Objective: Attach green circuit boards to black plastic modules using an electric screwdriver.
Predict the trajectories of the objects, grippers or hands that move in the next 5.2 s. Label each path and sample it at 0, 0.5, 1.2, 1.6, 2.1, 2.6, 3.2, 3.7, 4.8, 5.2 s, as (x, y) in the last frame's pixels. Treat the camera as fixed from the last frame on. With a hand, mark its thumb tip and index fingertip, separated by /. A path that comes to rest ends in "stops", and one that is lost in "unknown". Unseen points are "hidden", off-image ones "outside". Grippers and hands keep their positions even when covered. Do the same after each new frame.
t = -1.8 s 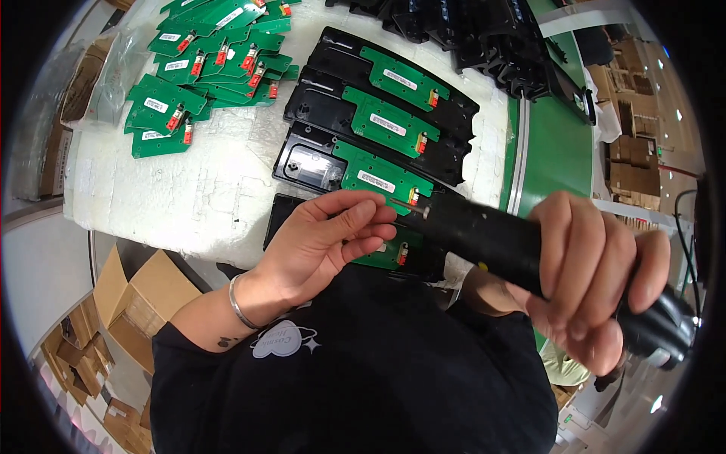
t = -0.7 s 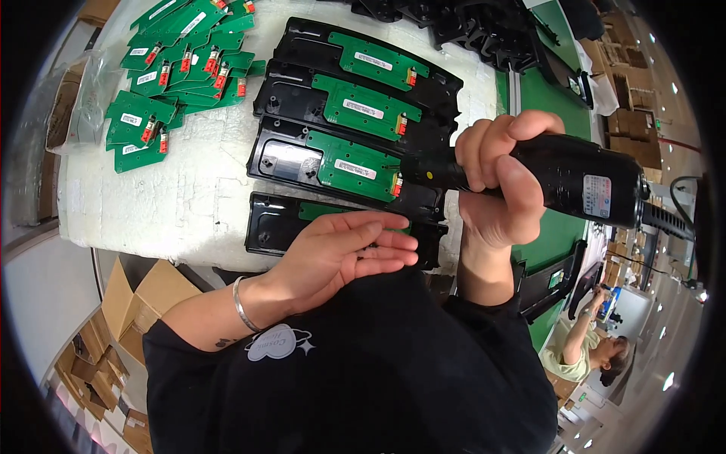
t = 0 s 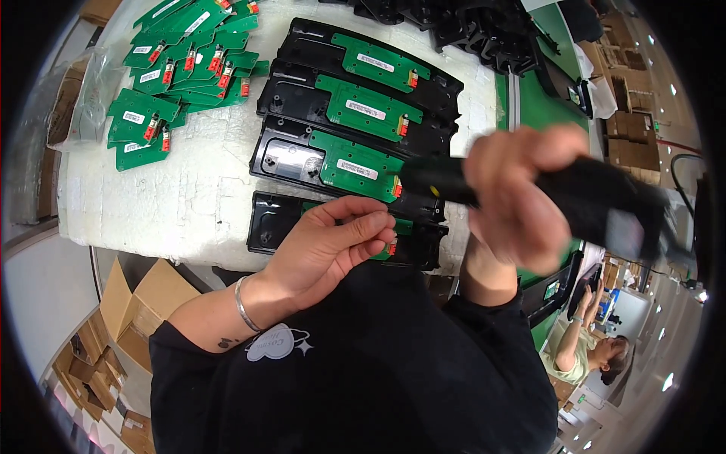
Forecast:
black electric screwdriver: (539, 195) (541, 291) (526, 218) (543, 287) (538, 267) (528, 220) (608, 306) (603, 327) (482, 185) (449, 217)
left hand: (374, 214)/(388, 207) (386, 215)/(411, 221) (378, 226)/(392, 238) (371, 219)/(388, 217) (374, 216)/(404, 227) (373, 234)/(394, 242) (357, 222)/(367, 227) (342, 213)/(351, 216) (366, 240)/(395, 240) (366, 245)/(376, 250)
right hand: (533, 208)/(561, 158) (556, 365)/(610, 323) (488, 212)/(505, 179) (567, 356)/(616, 312) (535, 306)/(578, 251) (449, 216)/(473, 164) (565, 325)/(582, 301) (564, 370)/(593, 339) (454, 182)/(470, 120) (372, 228)/(412, 168)

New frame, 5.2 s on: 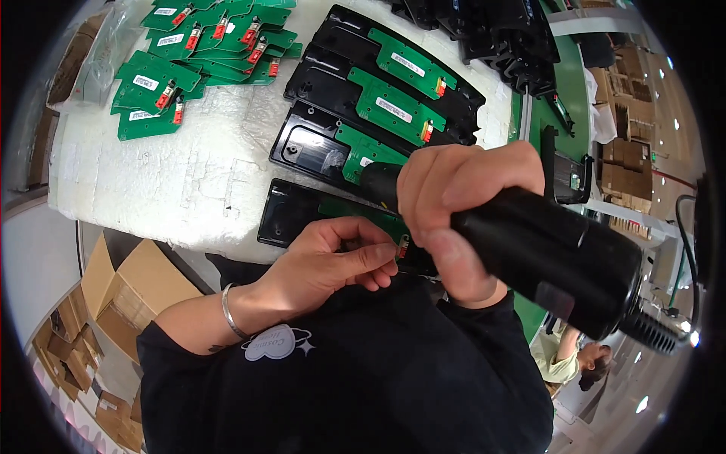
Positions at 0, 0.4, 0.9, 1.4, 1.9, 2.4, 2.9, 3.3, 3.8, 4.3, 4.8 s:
black electric screwdriver: (505, 233) (514, 204) (527, 337) (502, 299) (492, 285) (508, 316) (494, 324) (505, 260) (493, 253) (569, 367) (551, 369)
handful of small black screws: hidden hidden hidden (366, 293) hidden hidden hidden (356, 268) hidden hidden hidden
left hand: (387, 246)/(393, 251) (379, 247)/(392, 241) (360, 237)/(383, 235) (385, 271)/(401, 274) (376, 260)/(387, 260) (369, 254)/(382, 252) (375, 251)/(397, 251) (380, 264)/(397, 257) (369, 260)/(387, 264) (373, 240)/(383, 237) (368, 236)/(379, 250)
right hand: (430, 234)/(473, 182) (403, 185)/(446, 152) (548, 420)/(597, 386) (482, 311)/(521, 264) (457, 296)/(491, 250) (511, 367)/(563, 332) (511, 399)/(560, 365) (482, 259)/(504, 201) (427, 260)/(452, 233) (547, 402)/(575, 387) (537, 411)/(545, 386)

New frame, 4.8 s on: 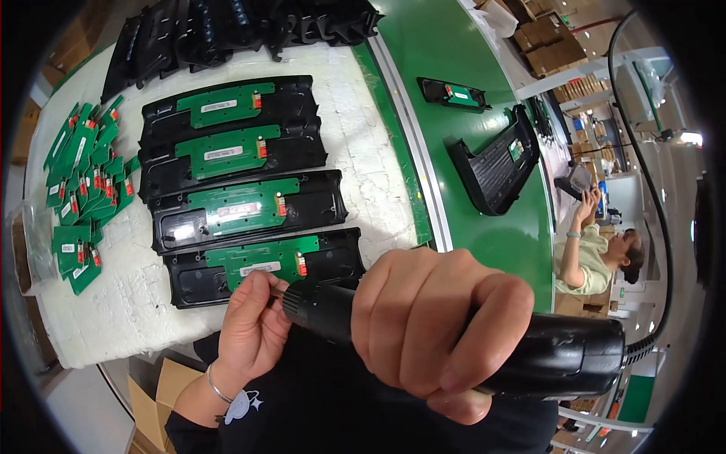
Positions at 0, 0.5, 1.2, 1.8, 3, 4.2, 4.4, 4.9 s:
black electric screwdriver: (459, 340) (459, 348) (317, 243) (345, 212) (403, 260) (341, 170) (339, 180) (348, 197)
left hand: (253, 275)/(271, 281) (250, 272)/(270, 277) (286, 280)/(301, 285) (295, 269)/(312, 268) (271, 310)/(259, 257) (261, 261)/(275, 249) (270, 265)/(285, 253) (268, 259)/(287, 246)
right hand: (453, 416)/(463, 370) (455, 431)/(443, 395) (307, 248)/(281, 174) (322, 214)/(302, 150) (312, 303)/(334, 289) (275, 191)/(276, 137) (268, 200)/(265, 150) (381, 204)/(349, 126)

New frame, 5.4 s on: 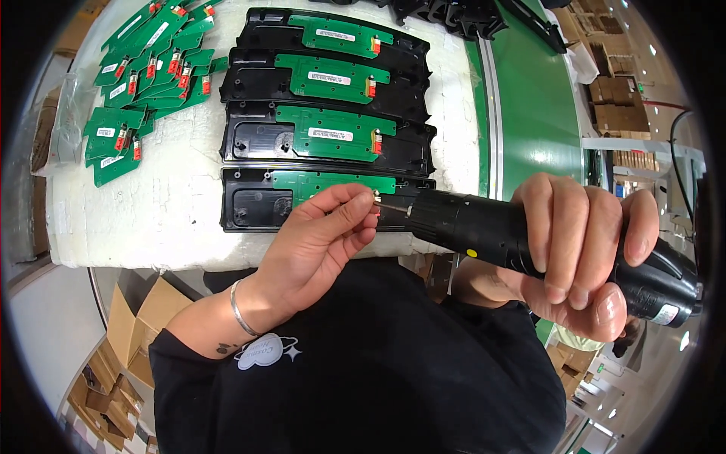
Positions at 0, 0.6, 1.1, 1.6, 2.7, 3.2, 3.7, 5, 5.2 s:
black electric screwdriver: (550, 244) (610, 273) (567, 230) (549, 146) (530, 107) (518, 104) (527, 117) (509, 137) (506, 138)
left hand: (355, 194)/(371, 191) (302, 202)/(331, 185) (308, 179)/(321, 171) (326, 186)/(357, 190) (446, 222)/(444, 224) (452, 203)/(432, 203) (358, 149)/(356, 161) (370, 193)/(382, 192) (365, 196)/(377, 192)
right hand: (594, 305)/(635, 250) (547, 289)/(599, 256) (521, 267)/(565, 210) (532, 159)/(544, 143) (526, 130)/(532, 111) (517, 122)/(512, 107) (519, 105)/(516, 95) (426, 135)/(446, 106) (450, 135)/(462, 90)

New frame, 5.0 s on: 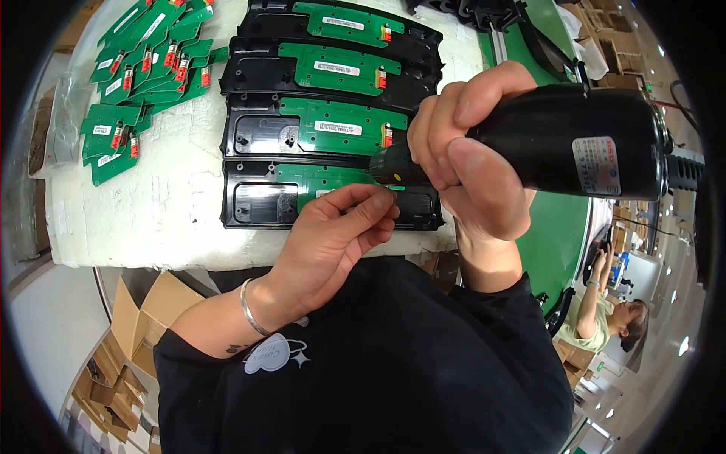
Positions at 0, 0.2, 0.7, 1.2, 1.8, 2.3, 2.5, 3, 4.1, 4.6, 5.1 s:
black electric screwdriver: (528, 145) (526, 148) (564, 271) (556, 265) (545, 188) (561, 256) (551, 291) (521, 248) (521, 320) (491, 267) (464, 280)
handful of small black screws: hidden hidden hidden hidden hidden hidden hidden (361, 263) hidden (334, 261) hidden
left hand: (376, 196)/(389, 194) (371, 198)/(383, 194) (375, 198)/(392, 195) (389, 211)/(412, 218) (368, 210)/(375, 224) (369, 208)/(384, 209) (375, 210)/(393, 216) (367, 233)/(390, 235) (351, 236)/(370, 234) (349, 245)/(375, 240) (341, 252)/(352, 258)
right hand: (438, 139)/(461, 110) (465, 142)/(480, 93) (589, 351)/(640, 312) (580, 327)/(625, 289) (535, 183)/(539, 140) (585, 302)/(622, 264) (569, 375)/(618, 340) (512, 270)/(543, 211) (529, 402)/(584, 372) (461, 277)/(492, 217) (396, 292)/(438, 235)

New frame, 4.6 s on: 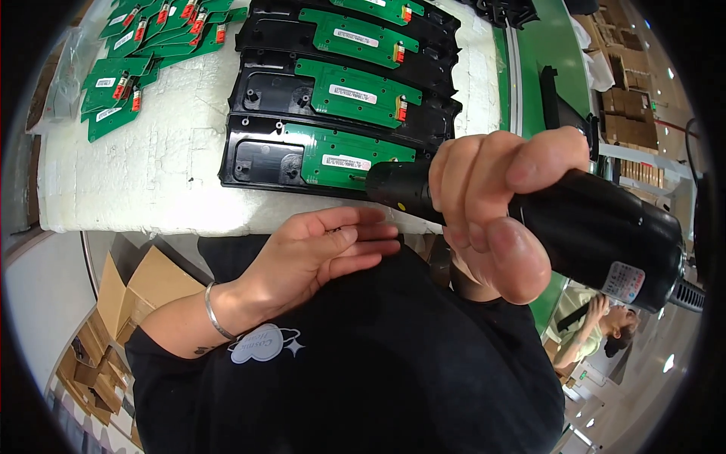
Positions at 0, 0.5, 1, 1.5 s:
black electric screwdriver: (533, 218) (511, 226) (540, 279) (497, 268)
left hand: (357, 212)/(382, 213) (348, 220)/(358, 229) (333, 205)/(354, 196) (327, 208)/(366, 201)
right hand: (499, 231)/(535, 163) (431, 243)/(484, 175) (569, 382)/(634, 337) (532, 361)/(610, 296)

